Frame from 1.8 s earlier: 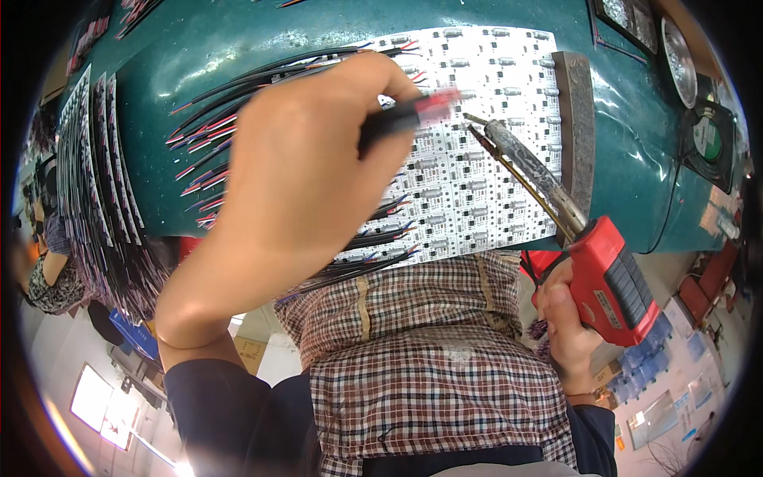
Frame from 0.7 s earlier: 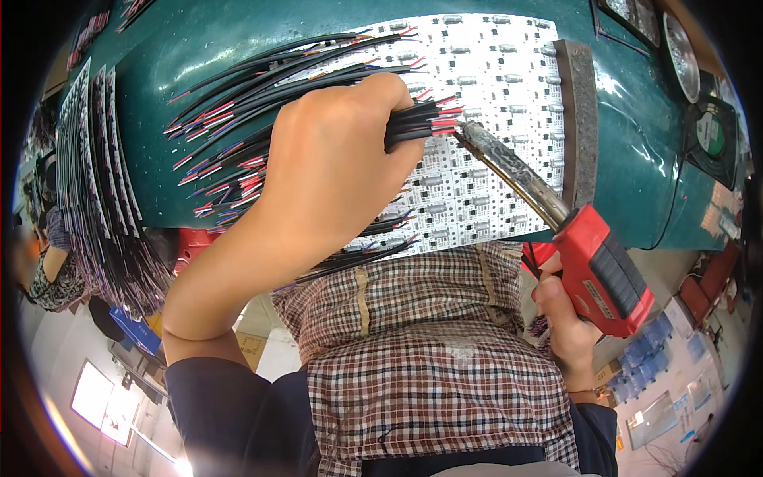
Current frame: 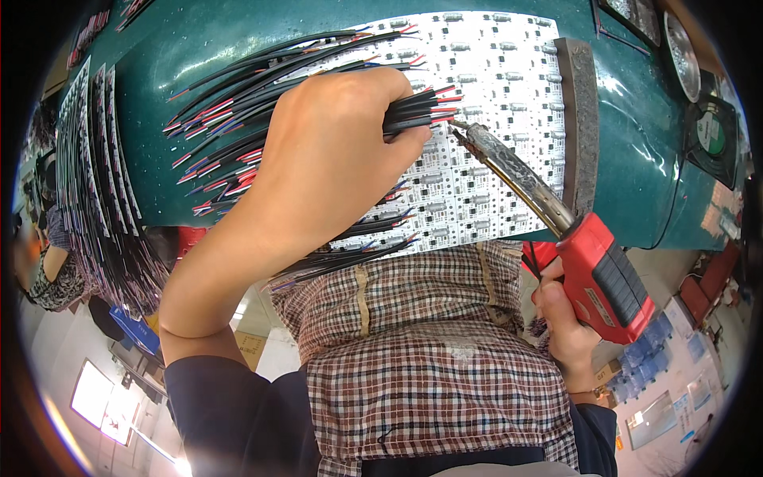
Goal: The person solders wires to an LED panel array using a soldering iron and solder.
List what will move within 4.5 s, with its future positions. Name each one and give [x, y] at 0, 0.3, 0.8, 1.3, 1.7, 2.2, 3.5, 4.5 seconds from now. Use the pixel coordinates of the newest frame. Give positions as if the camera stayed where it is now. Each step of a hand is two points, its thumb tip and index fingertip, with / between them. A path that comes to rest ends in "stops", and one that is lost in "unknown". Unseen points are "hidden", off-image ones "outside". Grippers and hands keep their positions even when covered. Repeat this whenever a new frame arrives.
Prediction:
red soldering gun: [584, 241] [573, 241] [585, 243] [571, 240] [592, 239] [593, 252] [560, 244] [560, 250]
bundle of black wires with red and white tips: [395, 114] [393, 112] [396, 113] [395, 108] [386, 95] [370, 137] [385, 154] [384, 135]
left hand: [417, 132]/[396, 105] [415, 129]/[395, 103] [416, 130]/[394, 104] [414, 125]/[391, 100] [415, 109]/[400, 94] [391, 118]/[379, 105] [402, 148]/[381, 142] [406, 147]/[388, 127]
right hand: [541, 284]/[547, 267] [534, 285]/[542, 271] [538, 288]/[544, 282] [529, 282]/[534, 278] [544, 278]/[547, 275] [545, 291]/[548, 282] [525, 287]/[529, 277] [526, 290]/[529, 287]

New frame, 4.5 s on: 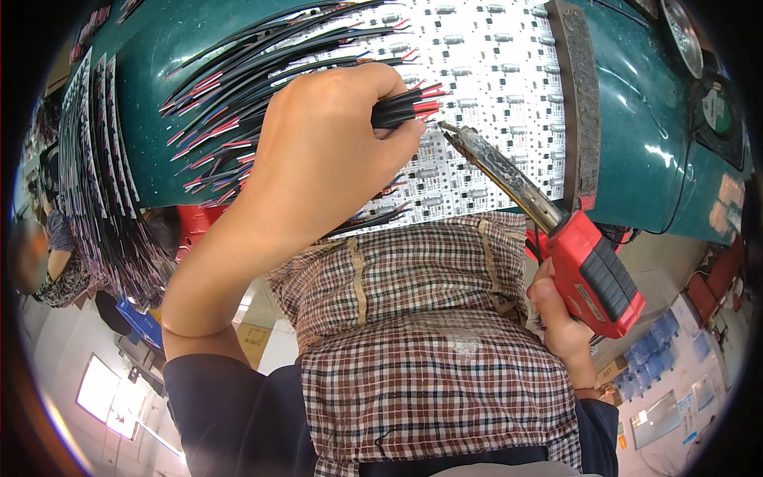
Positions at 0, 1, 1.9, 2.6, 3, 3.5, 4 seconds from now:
red soldering gun: [571, 238] [593, 242] [586, 249] [558, 236] [572, 241] [559, 237] [573, 242]
bundle of black wires with red and white tips: [383, 113] [363, 88] [367, 135] [383, 146] stops
left hand: [407, 125]/[387, 105] [388, 89]/[378, 91] [407, 139]/[392, 136] [409, 145]/[388, 144] [406, 145]/[384, 145] [410, 144]/[389, 140] [410, 144]/[389, 138]
right hand: [535, 280]/[538, 277] [546, 280]/[546, 285] [542, 287]/[543, 295] [512, 290]/[520, 264] [527, 286]/[534, 283] [525, 281]/[530, 280] [532, 284]/[537, 286]

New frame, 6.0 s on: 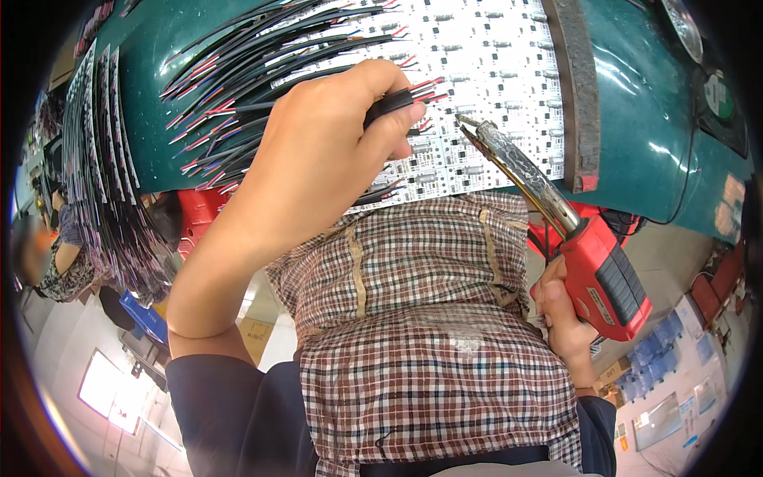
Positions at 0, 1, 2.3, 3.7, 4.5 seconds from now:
red soldering gun: [589, 243] [569, 245] [564, 238] [573, 251] [584, 255]
bundle of black wires with red and white tips: [378, 109] [393, 149] [397, 146] [397, 139] [400, 139]
left hand: [408, 115]/[402, 100] [416, 146]/[393, 149] [419, 145]/[393, 139] [423, 149]/[403, 133] [420, 147]/[400, 132]
right hand: [541, 284]/[550, 284] [531, 288]/[536, 268] [530, 280]/[532, 286] [534, 293]/[543, 270] [538, 292]/[548, 291]

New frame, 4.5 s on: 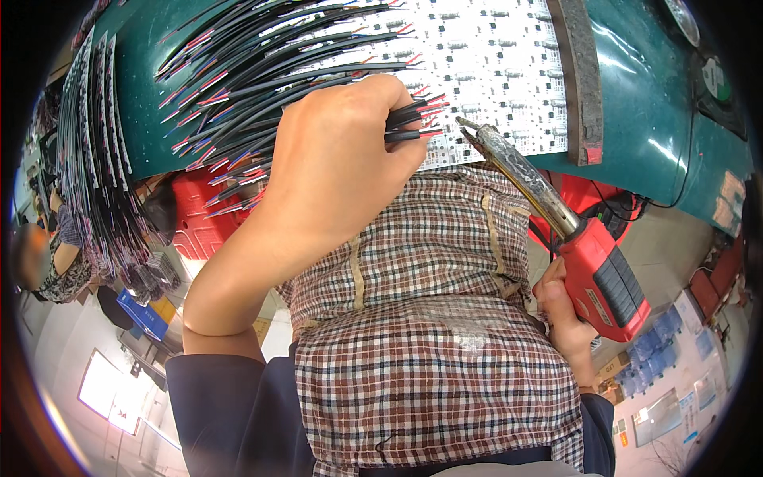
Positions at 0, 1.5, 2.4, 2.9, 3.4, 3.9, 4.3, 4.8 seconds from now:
red soldering gun: [588, 244] [571, 250] [575, 251] [568, 252] [570, 254] [567, 257] stops
bundle of black wires with red and white tips: [393, 123] [398, 163] [399, 162] [396, 157] [396, 155] [394, 145] [396, 141] [399, 141]
left hand: [415, 131]/[394, 115] [423, 157]/[401, 147] [425, 151]/[401, 148] [424, 155]/[401, 147] [422, 154]/[398, 144] stops
right hand: [541, 284]/[552, 283] [536, 291]/[543, 267] [535, 291]/[541, 285] [533, 289]/[538, 283] [535, 293]/[539, 284] [534, 294]/[538, 278] [529, 297]/[536, 271] [526, 300]/[537, 273]

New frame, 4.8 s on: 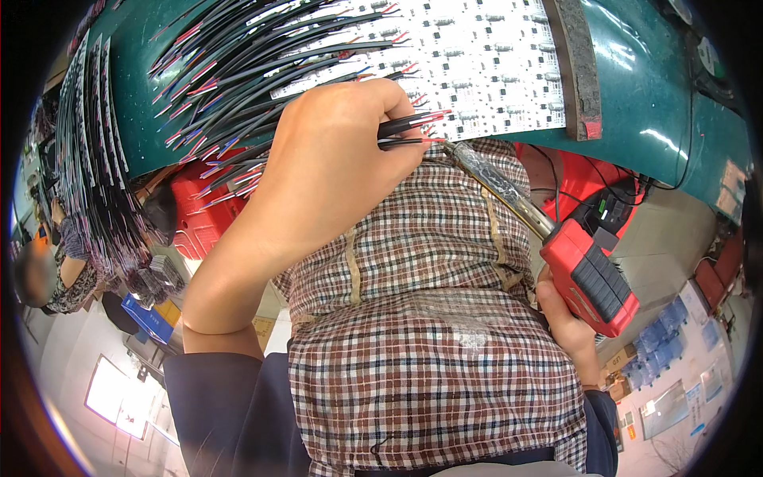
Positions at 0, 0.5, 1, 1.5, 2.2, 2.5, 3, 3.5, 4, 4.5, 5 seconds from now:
red soldering gun: [565, 246] [571, 241] [578, 244] [607, 227] [668, 214] [689, 215] [713, 218] [722, 209] hidden [671, 65] [622, 53]
right hand: [527, 290]/[538, 261] [540, 280]/[542, 268] [538, 282]/[543, 269] [556, 263]/[558, 266] [625, 238]/[631, 219] [643, 237]/[647, 224] [669, 236]/[666, 222] [677, 228]/[676, 212] [734, 240]/[727, 239] [642, 133]/[644, 100] [602, 132]/[606, 105]

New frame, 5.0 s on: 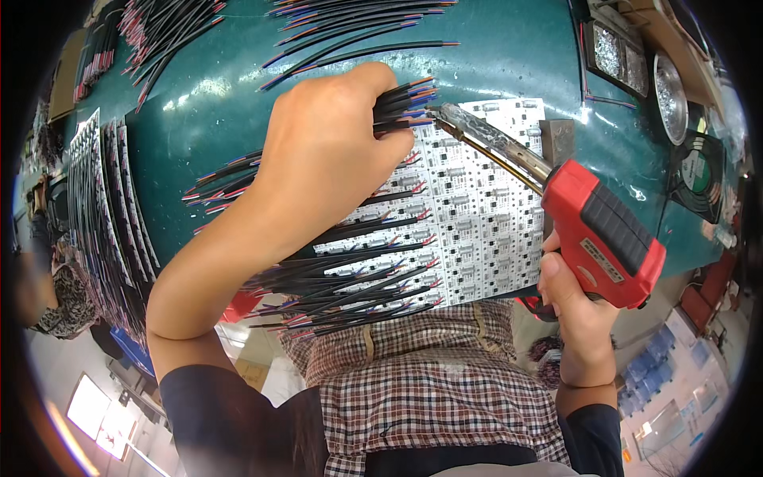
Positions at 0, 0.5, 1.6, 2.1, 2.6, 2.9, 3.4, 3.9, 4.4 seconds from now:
red soldering gun: [570, 194] [567, 199] [560, 226] [592, 236] [589, 253] [574, 256] [563, 251] [554, 247] [559, 256]
bundle of black wires with blue and orange tips: [384, 111] [391, 111] [399, 110] [390, 102] [372, 108] [382, 155] [394, 147] [400, 147] [400, 139]
left hand: [392, 125]/[380, 104] [395, 125]/[380, 106] [404, 123]/[385, 105] [399, 119]/[384, 100] [391, 108]/[384, 90] [402, 155]/[390, 146] [414, 150]/[394, 144] stops
right hand: [541, 258]/[551, 233] [538, 261]/[553, 223] [520, 288]/[531, 264] [540, 290]/[552, 260] [540, 301]/[551, 275] [527, 305]/[542, 278] [514, 305]/[525, 281] stops

